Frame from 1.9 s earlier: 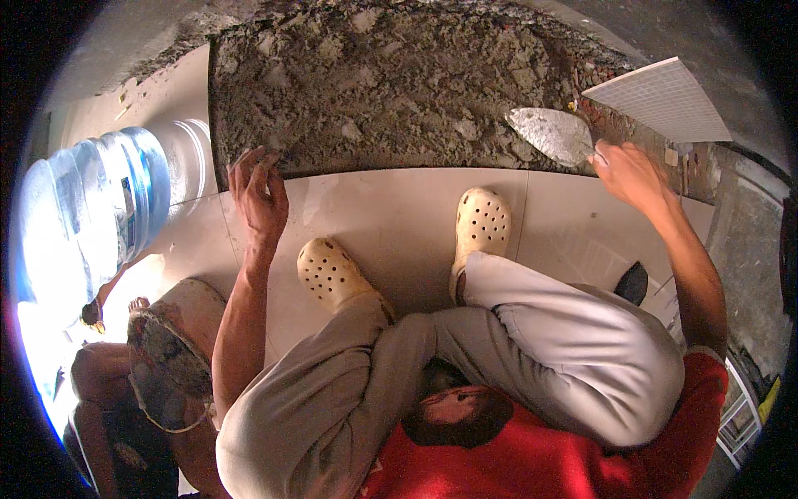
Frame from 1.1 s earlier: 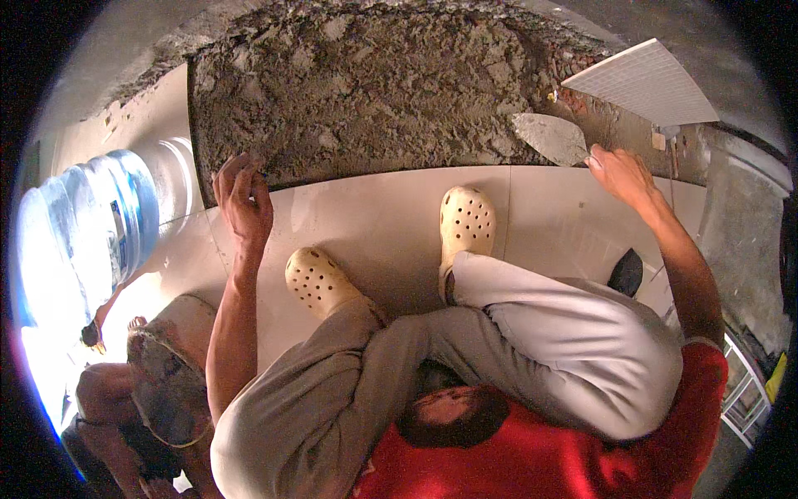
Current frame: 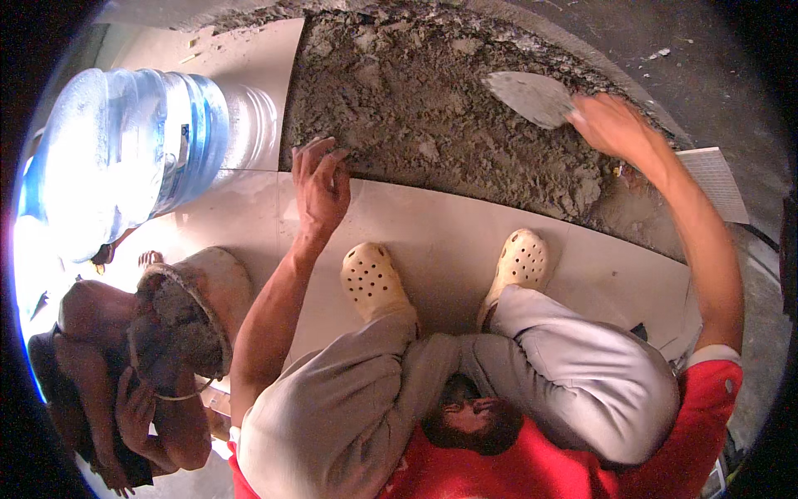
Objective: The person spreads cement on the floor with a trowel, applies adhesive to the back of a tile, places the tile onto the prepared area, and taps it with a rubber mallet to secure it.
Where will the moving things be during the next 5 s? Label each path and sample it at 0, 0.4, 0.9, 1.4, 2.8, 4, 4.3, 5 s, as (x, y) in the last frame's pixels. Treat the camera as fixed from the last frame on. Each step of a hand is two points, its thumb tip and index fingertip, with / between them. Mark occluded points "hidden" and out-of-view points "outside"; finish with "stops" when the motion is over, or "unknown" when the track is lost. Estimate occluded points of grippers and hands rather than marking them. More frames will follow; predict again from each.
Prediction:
pointed trowel with light wooden handle: (542, 102) (602, 151) (623, 174) (420, 48) (680, 249) (620, 265) (647, 304) (612, 420)
left hand: (337, 166)/(344, 151) (337, 159)/(346, 144) (336, 166)/(345, 151) (343, 166)/(350, 149) (363, 152)/(375, 140) (557, 188)/(503, 183) (561, 81)/(547, 151) (607, 183)/(595, 190)
right hand: (573, 117)/(584, 114) (625, 175)/(631, 176) (644, 200)/(649, 200) (450, 54)/(472, 57) (648, 248)/(656, 248) (599, 274)/(606, 280) (620, 304)/(615, 309) (586, 412)/(587, 417)

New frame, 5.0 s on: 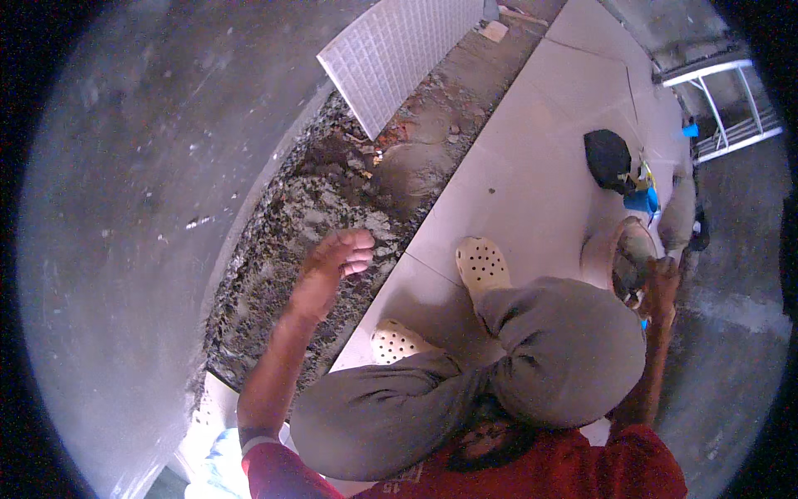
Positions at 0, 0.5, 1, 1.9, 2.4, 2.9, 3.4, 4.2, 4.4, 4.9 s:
pointed trowel with light wooden handle: (676, 227) (699, 141) (592, 19) (616, 28) (595, 111) (624, 66) stops
orange mortar bucket: (621, 259) (586, 179) (525, 78) (582, 54) (577, 75) stops
scooping trowel with dark handle: (572, 135) (572, 135) (572, 135) (572, 135) (572, 135) (572, 135) (582, 127) (579, 108) (581, 110) (602, 95)
rectangular plastering float: (627, 281) (627, 281) (627, 281) (567, 143) (535, 96) (521, 28) (529, 63) (524, 61) (524, 59) (533, 65)
left hand: (350, 241)/(366, 238) (320, 262)/(338, 251) (352, 226)/(348, 221) (579, 87)/(571, 80) (565, 57)/(557, 57) (566, 4)/(568, 10) (555, 45)/(541, 41) (556, 47)/(544, 40) (551, 46)/(541, 40) (563, 48)/(562, 46)
right hand: (648, 260)/(656, 256) (691, 163)/(687, 168) (586, 38)/(585, 40) (621, 43)/(610, 43) (592, 136)/(597, 135) (598, 92)/(592, 72) (609, 122)/(609, 111) (608, 105)/(597, 86) (615, 103)/(611, 97) (634, 112)/(632, 105)

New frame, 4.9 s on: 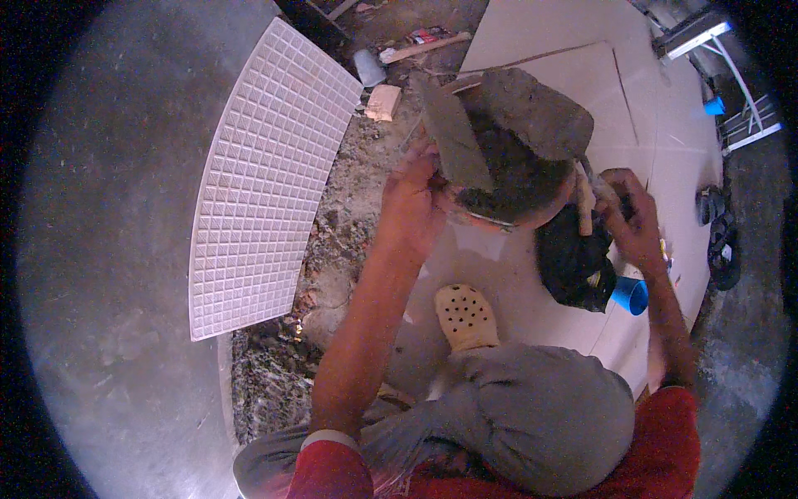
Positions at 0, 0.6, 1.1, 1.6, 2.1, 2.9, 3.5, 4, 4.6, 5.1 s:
scooping trowel with dark handle: (567, 140) (549, 173) (586, 212) (589, 162) (538, 144) (555, 173) stops
rectangular plastering float: (449, 133) (477, 140) (418, 143) (326, 264) (303, 272) (243, 265) (306, 284) (280, 277) (297, 271) (310, 269)
left hand: (438, 154)/(446, 135) (477, 168)/(476, 141) (413, 192)/(411, 164) (324, 290)/(325, 268) (313, 278)/(311, 270) (244, 274)/(244, 268) (318, 310)/(306, 306) (271, 308)/(278, 302) (284, 307)/(284, 300) (306, 293)/(308, 286)
right hand: (603, 202)/(602, 184) (556, 223)/(564, 198) (579, 219)/(584, 196) (561, 141)/(555, 123) (479, 164)/(474, 148) (234, 257)/(244, 255) (304, 284)/(305, 284) (278, 272)/(279, 269) (309, 261)/(306, 254) (309, 263)/(312, 261)

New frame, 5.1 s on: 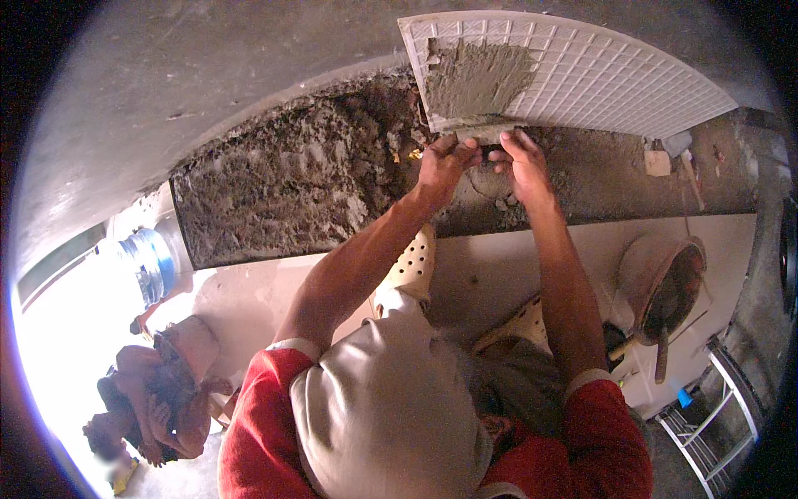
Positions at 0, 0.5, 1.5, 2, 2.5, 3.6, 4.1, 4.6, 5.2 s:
rectangular plastering float: (479, 128) (508, 50) (554, 89) (583, 103) (549, 119) (528, 73) (518, 83) (504, 80) (478, 101)
left hand: (475, 147)/(475, 143) (501, 64)/(505, 73) (544, 119)/(541, 111) (576, 128)/(569, 128) (580, 80)/(613, 55) (580, 29)/(633, 21) (422, 34)/outside (388, 81)/(424, 32) (359, 92)/(382, 48)
right hand: (502, 132)/(499, 133) (552, 62)/(543, 53) (572, 99)/(567, 93) (599, 124)/(594, 109) (557, 119)/(551, 116) (525, 88)/(542, 86) (535, 103)/(545, 87) (538, 104)/(523, 74) (507, 114)/(501, 85)

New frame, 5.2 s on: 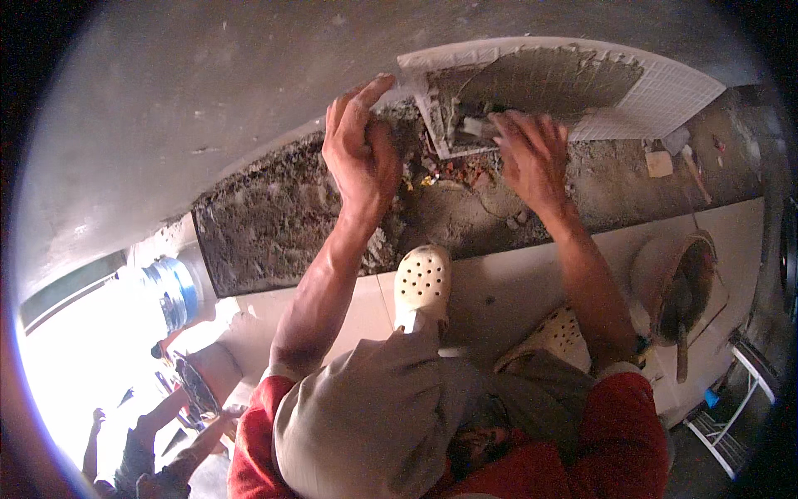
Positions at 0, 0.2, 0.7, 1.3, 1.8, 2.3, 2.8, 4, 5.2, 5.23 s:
rectangular plastering float: (479, 126) (464, 100) (489, 161) (484, 153) (599, 112) (577, 142) (620, 57) (639, 76) (629, 139) (629, 138)
left hand: (368, 126)/(386, 85) (372, 126)/(390, 88) (367, 128)/(388, 94) (367, 134)/(388, 107) (430, 103)/(471, 70) (572, 90)/(615, 69) (574, 69)/(621, 51) (565, 59)/(617, 51) (598, 63)/(641, 66) (602, 62)/(643, 66)
right hand: (507, 135)/(498, 109) (504, 127)/(487, 100) (488, 177)/(498, 154) (490, 151)/(488, 149) (598, 138)/(597, 129) (581, 148)/(583, 152) (642, 83)/(638, 77) (648, 104)/(653, 81) (630, 141)/(631, 134) (630, 140)/(632, 134)

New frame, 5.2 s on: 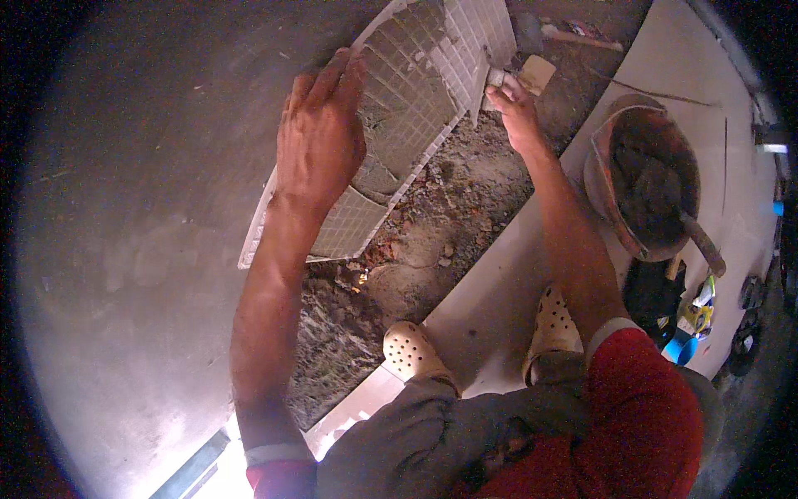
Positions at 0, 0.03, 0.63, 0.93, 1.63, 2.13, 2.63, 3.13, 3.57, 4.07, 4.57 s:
rectangular plastering float: (486, 84) (487, 83) (478, 110) (448, 68) outside outside (483, 61) (458, 66) (423, 160) (370, 225) (318, 221)
left hand: (330, 117)/(357, 66) (332, 111)/(360, 62) (331, 96)/(359, 55) (328, 98)/(358, 57) (329, 98)/(356, 57) (334, 98)/(360, 61) (330, 95)/(360, 59) (333, 98)/(360, 63) (335, 97)/(353, 58) (309, 116)/(326, 90) (261, 165)/(282, 135)
right hand: (485, 87)/(488, 75) (486, 85)/(489, 73) (477, 104)/(482, 105) (445, 70)/(448, 64) outside (482, 2)/outside (474, 64)/(486, 58) (462, 61)/(473, 57) (414, 155)/(424, 149) (376, 225)/(381, 218) (323, 221)/(335, 209)

